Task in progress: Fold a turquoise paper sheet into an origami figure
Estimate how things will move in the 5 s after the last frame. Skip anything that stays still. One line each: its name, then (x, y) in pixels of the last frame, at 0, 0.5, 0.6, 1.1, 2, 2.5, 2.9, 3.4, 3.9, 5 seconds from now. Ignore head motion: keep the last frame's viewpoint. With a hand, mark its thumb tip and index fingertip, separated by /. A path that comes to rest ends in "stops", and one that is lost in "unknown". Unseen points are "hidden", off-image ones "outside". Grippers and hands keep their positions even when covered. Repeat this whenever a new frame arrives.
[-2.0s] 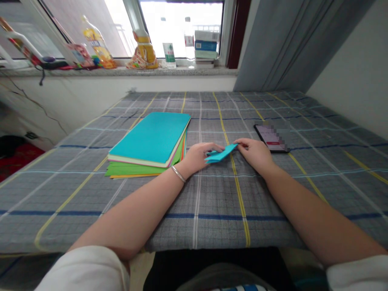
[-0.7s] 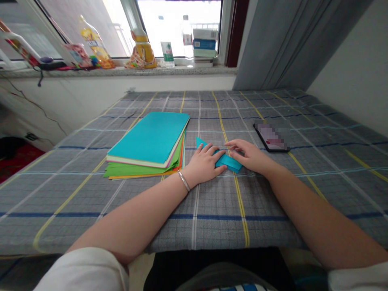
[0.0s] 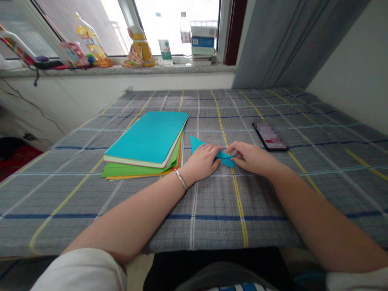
left hand: (220, 161)/(223, 152) (220, 162)/(228, 160) (220, 163)/(227, 160) (219, 161)/(226, 159) (219, 162)/(221, 163) (221, 162)/(227, 159) (220, 162)/(227, 158) (221, 163)/(226, 159) (221, 162)/(225, 160) (213, 165)/(224, 166)

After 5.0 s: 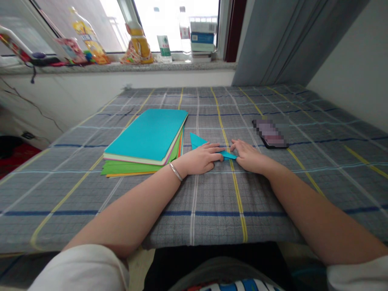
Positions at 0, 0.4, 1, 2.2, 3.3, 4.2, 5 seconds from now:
folded turquoise origami paper: (217, 150) (217, 151) (217, 152) (221, 144) stops
left hand: (212, 162)/(223, 163) (215, 163)/(225, 158) (218, 164)/(224, 164) (214, 154)/(211, 134) (218, 154)/(213, 131) (221, 169)/(223, 148) (225, 163)/(222, 148)
right hand: (238, 157)/(229, 152) (235, 151)/(233, 155) (237, 157)/(234, 157) (237, 142)/(240, 146) (227, 161)/(220, 158) (224, 161)/(222, 162) (221, 159)/(224, 158)

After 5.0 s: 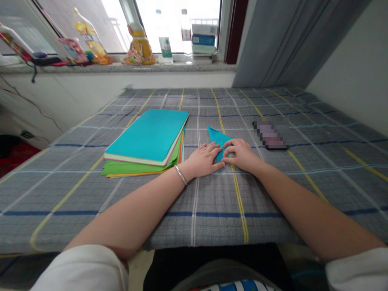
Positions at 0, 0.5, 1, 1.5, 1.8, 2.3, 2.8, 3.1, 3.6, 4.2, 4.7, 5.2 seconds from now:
left hand: (225, 164)/(222, 149) (224, 165)/(221, 149) (222, 164)/(222, 149) (224, 165)/(222, 149) (223, 165)/(223, 148) (222, 166)/(223, 148) (222, 166)/(226, 160) (223, 166)/(226, 164) (217, 164)/(222, 172) (216, 162)/(215, 172) (217, 154)/(212, 142) unknown
right hand: (222, 160)/(224, 159) (226, 154)/(227, 155) (226, 158)/(228, 154) (223, 159)/(228, 153) (225, 164)/(228, 153) (228, 158)/(230, 148) (226, 158)/(229, 149) (226, 158)/(229, 149) (226, 158)/(229, 149) (227, 157)/(229, 148) (228, 154)/(229, 142) (229, 141)/(229, 131)

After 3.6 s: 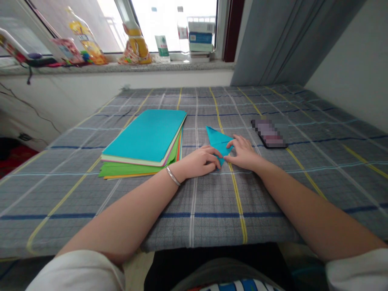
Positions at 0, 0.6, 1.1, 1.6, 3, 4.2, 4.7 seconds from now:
folded turquoise origami paper: (221, 145) (221, 146) (220, 147) (221, 139) (227, 135) (220, 141) (221, 145)
left hand: (215, 164)/(220, 172) (214, 162)/(213, 172) (215, 154)/(211, 142) unknown
right hand: (225, 157)/(227, 149) (226, 156)/(228, 148) (226, 153)/(228, 141) (228, 140)/(228, 130) (226, 141)/(230, 120) (231, 142)/(226, 131) (235, 142)/(238, 144)

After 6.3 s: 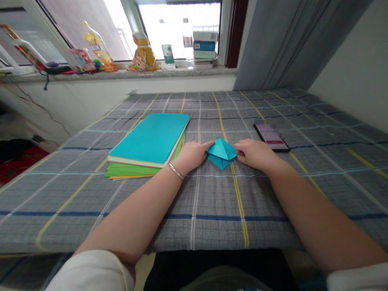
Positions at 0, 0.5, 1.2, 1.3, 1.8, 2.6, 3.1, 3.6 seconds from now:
left hand: (206, 151)/(214, 142) (207, 152)/(212, 143) (206, 148)/(209, 144) (205, 148)/(209, 143) (206, 150)/(211, 142) (225, 158)/(223, 145) (228, 159)/(224, 144) (226, 152)/(224, 141)
right hand: (240, 153)/(239, 155) (238, 156)/(232, 157) (238, 149)/(237, 150) (237, 150)/(236, 152) (236, 153)/(234, 158) (240, 150)/(236, 153) (233, 150)/(227, 144) (230, 148)/(224, 142)

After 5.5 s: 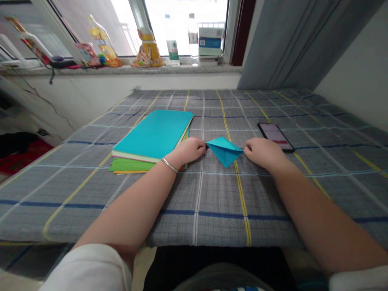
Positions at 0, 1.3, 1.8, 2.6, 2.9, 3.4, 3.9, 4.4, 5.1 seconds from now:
left hand: (203, 147)/(205, 154) (223, 159)/(221, 143) (224, 152)/(223, 138) (221, 156)/(221, 144) (218, 160)/(217, 145) (215, 161)/(210, 147) (215, 161)/(218, 151) (220, 165)/(221, 160) (220, 157)/(220, 155)
right hand: (245, 147)/(245, 151) (218, 167)/(219, 143) (223, 154)/(220, 141) (225, 154)/(224, 141) (229, 156)/(229, 141) (238, 149)/(237, 140) (235, 159)/(222, 155) (228, 164)/(224, 163) (230, 155)/(228, 157)

